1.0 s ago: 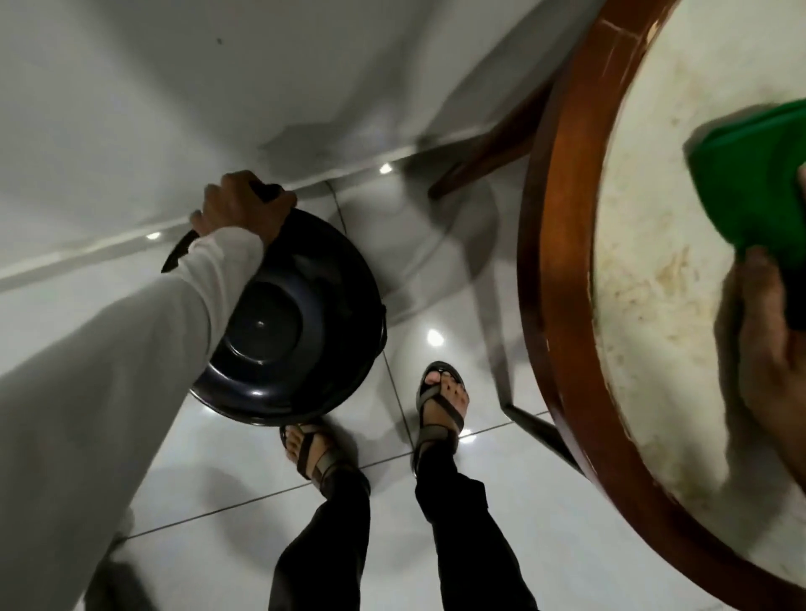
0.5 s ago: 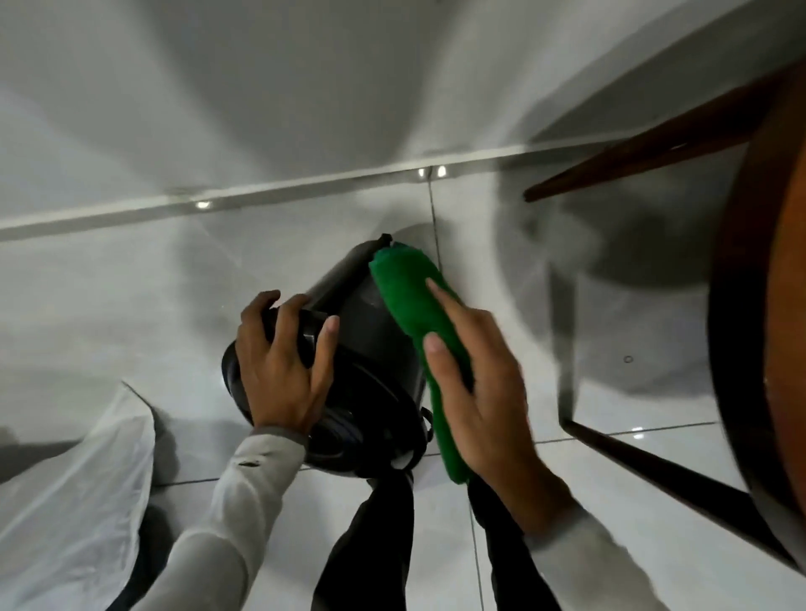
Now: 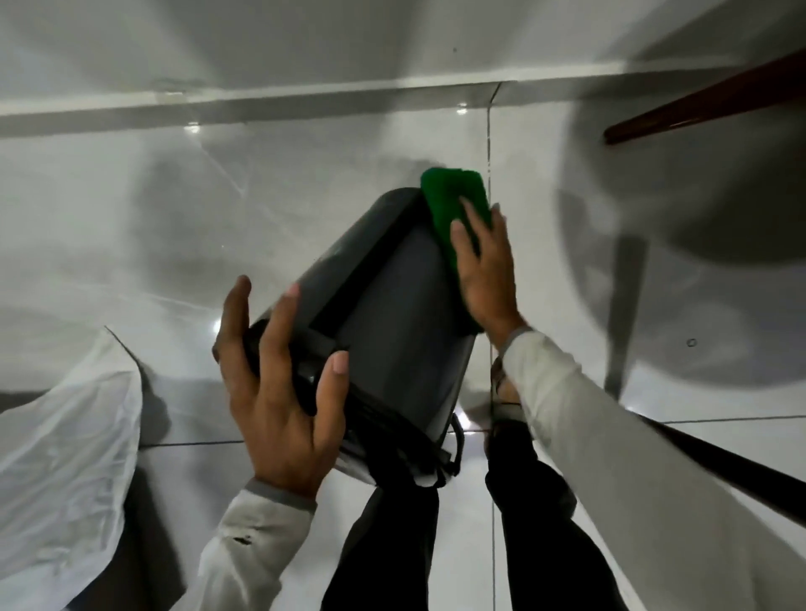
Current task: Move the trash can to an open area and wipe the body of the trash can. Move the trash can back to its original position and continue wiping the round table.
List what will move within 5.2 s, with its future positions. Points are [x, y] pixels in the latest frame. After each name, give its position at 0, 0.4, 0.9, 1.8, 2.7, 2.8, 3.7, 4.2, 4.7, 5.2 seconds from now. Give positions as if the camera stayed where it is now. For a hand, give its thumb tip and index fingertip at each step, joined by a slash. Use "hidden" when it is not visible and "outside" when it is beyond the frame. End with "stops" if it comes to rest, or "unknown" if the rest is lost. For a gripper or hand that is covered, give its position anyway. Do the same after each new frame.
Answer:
black lidded trash can: [371, 340] [375, 328] [378, 324] [406, 370] [414, 404] [405, 406] [417, 401] [429, 371] [453, 282] outside
green cloth: [453, 220] [385, 275] [503, 270] [397, 280] [501, 308] [468, 294] [370, 324] [578, 211] [663, 167] hidden
left hand: [323, 346]/[286, 290] [362, 306]/[318, 243] [398, 355]/[362, 297] [471, 410]/[333, 336] [487, 476]/[377, 383] [474, 468]/[359, 383] [469, 444]/[335, 391] [470, 359]/[466, 369] [418, 58]/[414, 123] outside
right hand: [454, 220]/[463, 195] [393, 331]/[381, 277] [506, 266]/[504, 248] [411, 290]/[396, 267] [490, 293]/[492, 280] [453, 305]/[448, 286] [387, 348]/[363, 322] [612, 207]/[595, 195] [723, 164]/[689, 148] unknown

